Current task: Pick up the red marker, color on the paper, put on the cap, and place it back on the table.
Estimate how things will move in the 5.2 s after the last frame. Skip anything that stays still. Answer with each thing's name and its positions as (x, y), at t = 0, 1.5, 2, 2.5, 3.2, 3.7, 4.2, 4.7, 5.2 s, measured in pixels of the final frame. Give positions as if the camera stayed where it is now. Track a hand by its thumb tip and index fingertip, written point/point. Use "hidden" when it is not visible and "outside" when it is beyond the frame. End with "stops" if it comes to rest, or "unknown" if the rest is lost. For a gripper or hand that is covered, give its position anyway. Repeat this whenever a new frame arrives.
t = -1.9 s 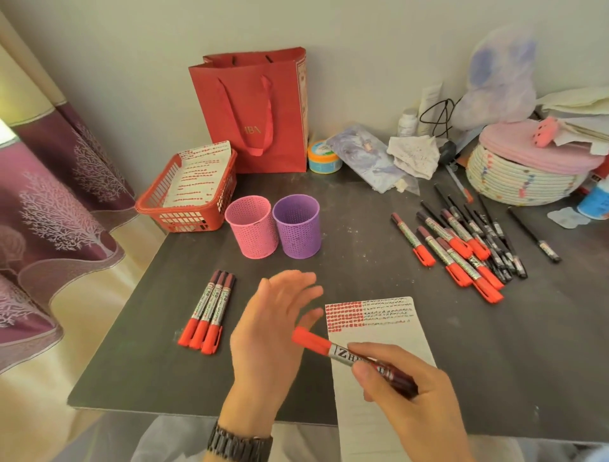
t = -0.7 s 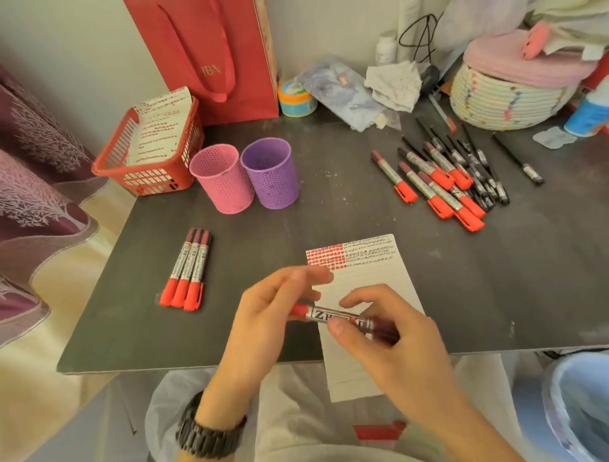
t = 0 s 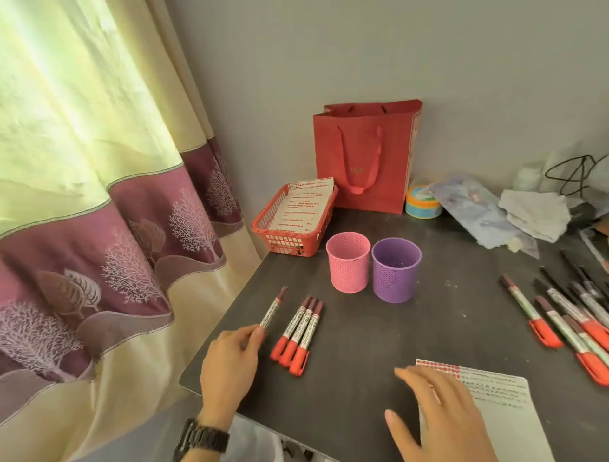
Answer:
red marker: (267, 318) (276, 335) stops
red marker: (530, 311) (530, 311) (523, 302) (517, 306) (532, 409) (502, 396) (542, 424) (541, 441) (584, 400)
red marker cap: (545, 333) (545, 333) (536, 323) (531, 342) (471, 388) (447, 394) (434, 389) (421, 384) (407, 379)
left hand: (259, 327)/(262, 325) (456, 394)/(441, 348) (464, 399)/(441, 346) (466, 408)/(439, 346) (467, 411)/(452, 368) (454, 397)/(452, 386) (465, 382)/(445, 425) (478, 417)/outside (398, 350)/(399, 401)
right hand: (391, 404)/(399, 383) (538, 356)/(533, 341) (522, 312)/(541, 309) (516, 316)/(510, 329) (496, 394)/(495, 386) (501, 383)/(485, 377) (566, 383)/(563, 420) (549, 392)/(582, 459) outside/(591, 385)

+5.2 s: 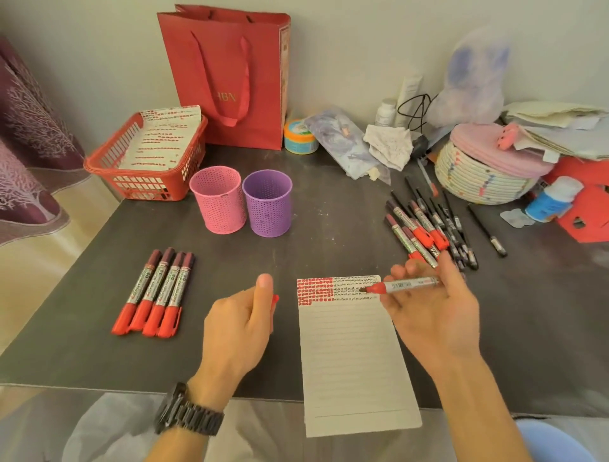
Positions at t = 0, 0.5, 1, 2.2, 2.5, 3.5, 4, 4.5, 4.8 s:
red marker: (404, 285) (363, 272) (355, 278) (349, 282) (350, 282) (357, 279) (385, 279) (394, 306) (390, 308)
red marker cap: (275, 303) (290, 300) (288, 297) (288, 299) (288, 298) (289, 299) (290, 301) (289, 284) (314, 295)
left hand: (259, 276)/(270, 325) (314, 321)/(302, 281) (312, 314)/(297, 283) (312, 315)/(298, 289) (312, 314)/(297, 288) (312, 313)/(298, 287) (310, 308)/(302, 279) (290, 290)/(293, 300) (325, 303)/(326, 283)
right hand: (438, 249)/(409, 272) (369, 241)/(345, 267) (332, 268)/(335, 280) (328, 278)/(329, 291) (328, 279)/(329, 293) (337, 273)/(341, 287) (381, 273)/(367, 265) (386, 298)/(385, 301) (378, 318)/(377, 301)

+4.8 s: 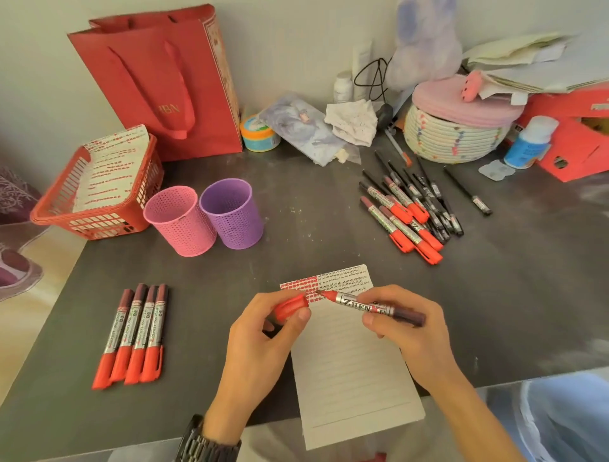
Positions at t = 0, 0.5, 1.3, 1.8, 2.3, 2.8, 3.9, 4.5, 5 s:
red marker: (371, 307) (369, 311) (347, 320) (320, 353) (321, 380) (289, 371) (196, 314) (178, 326) (171, 322)
red marker cap: (290, 308) (298, 305) (302, 317) (277, 342) (295, 373) (238, 375) (170, 357) (149, 367) (156, 368)
left hand: (305, 312)/(303, 291) (310, 313)/(311, 289) (324, 328)/(327, 307) (231, 287)/(270, 273) (252, 285)/(250, 345) (224, 322)/(249, 345) (145, 362)/(142, 331) (139, 367)/(133, 330) (270, 303)/(264, 273)
right hand: (364, 317)/(358, 299) (365, 320)/(357, 302) (353, 331)/(344, 308) (319, 372)/(311, 342) (320, 400)/(314, 379) (281, 386)/(273, 372) (173, 305)/(179, 278) (162, 309)/(172, 283) (386, 299)/(384, 283)

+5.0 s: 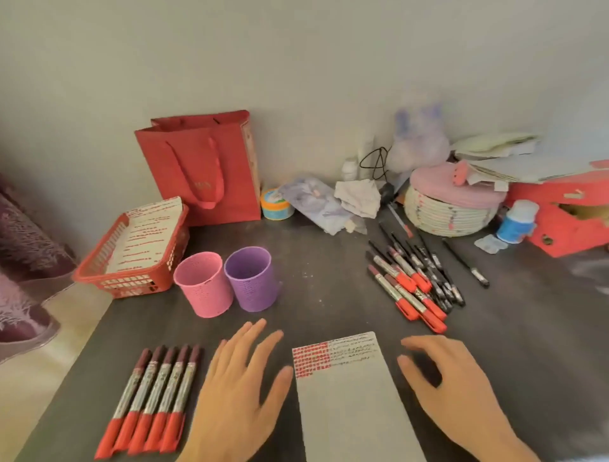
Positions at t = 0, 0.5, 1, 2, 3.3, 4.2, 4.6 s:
red marker: (393, 291) (392, 289) (367, 287) outside (438, 429) (361, 322) (360, 339)
red marker cap: (407, 310) (409, 311) (359, 299) outside outside (287, 379) (294, 383)
left hand: (289, 366)/(282, 336) (413, 315)/(408, 298) (371, 294)/(366, 293) (322, 442)/outside (263, 436)/outside (310, 384)/(294, 351) (312, 387)/(295, 354)
right hand: (398, 367)/(395, 350) (420, 372)/(417, 353) (418, 364)/(411, 344) (378, 459)/outside (428, 372)/(465, 429) (326, 315)/(333, 330) (332, 336)/(343, 351)

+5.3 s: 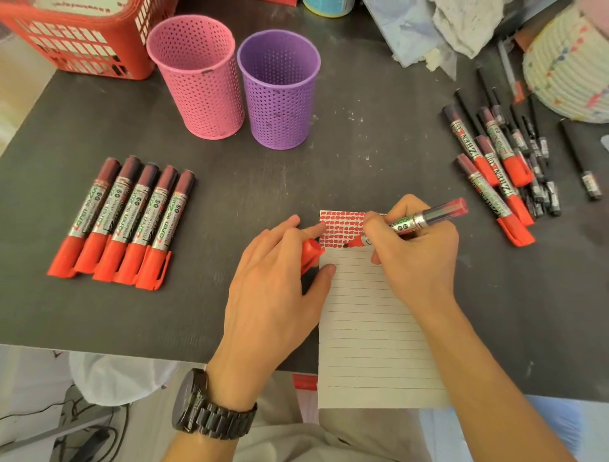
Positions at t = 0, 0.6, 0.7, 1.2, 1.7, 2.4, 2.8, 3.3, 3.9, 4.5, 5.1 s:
red marker: (406, 224) (406, 225) (406, 224) (408, 224) (406, 225) (406, 226) (422, 223) (455, 279) (441, 375) (390, 384) (353, 397)
red marker cap: (310, 254) (309, 255) (309, 256) (309, 256) (309, 257) (309, 257) (309, 258) (291, 260) (268, 358) (315, 384) (285, 383)
left hand: (334, 266)/(317, 221) (332, 267)/(319, 220) (333, 266)/(319, 222) (335, 267)/(320, 221) (334, 266)/(320, 222) (335, 268)/(321, 222) (336, 270)/(322, 223) (327, 256)/(302, 269) (294, 365)/(299, 337) (354, 401)/(351, 359) (325, 402)/(321, 366)
right hand: (372, 213)/(380, 234) (374, 212)/(381, 233) (374, 212)/(380, 233) (374, 210)/(380, 232) (373, 212)/(378, 233) (373, 212)/(380, 234) (386, 204)/(397, 232) (469, 270)/(421, 257) (503, 374)/(419, 326) (416, 357)/(374, 355) (377, 429)/(355, 380)

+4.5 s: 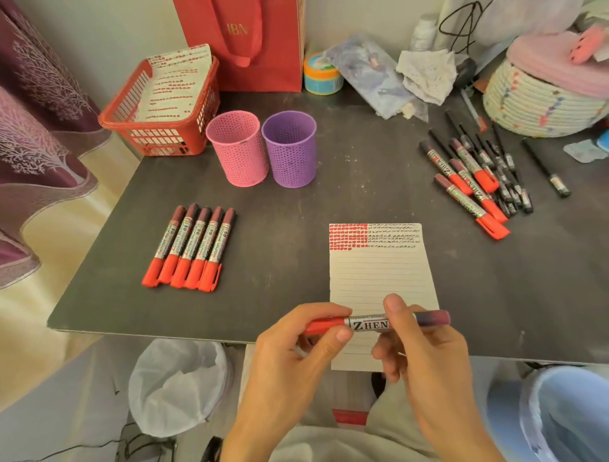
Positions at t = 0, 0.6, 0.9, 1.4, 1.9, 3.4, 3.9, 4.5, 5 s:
red marker: (377, 322) (354, 338) (334, 337) (296, 361) (311, 368) (99, 249) (155, 239) (150, 244) (154, 243)
red marker cap: (324, 327) (305, 331) (286, 314) (266, 338) (286, 344) (81, 282) (144, 263) stops
left hand: (350, 329)/(349, 309) (333, 340)/(330, 321) (286, 323)/(270, 263) (225, 261)/(228, 302) (232, 261)/(249, 314) (86, 269)/(92, 258) (136, 253)/(139, 247) (144, 258)/(139, 256) (296, 257)/(286, 228)
right hand: (389, 297)/(369, 312) (371, 356)/(356, 330) (348, 356)/(331, 344) (313, 381)/(292, 367) (316, 379)/(300, 362) (226, 273)/(240, 224) (224, 275)/(238, 228) (219, 279)/(234, 229) (372, 211)/(369, 196)

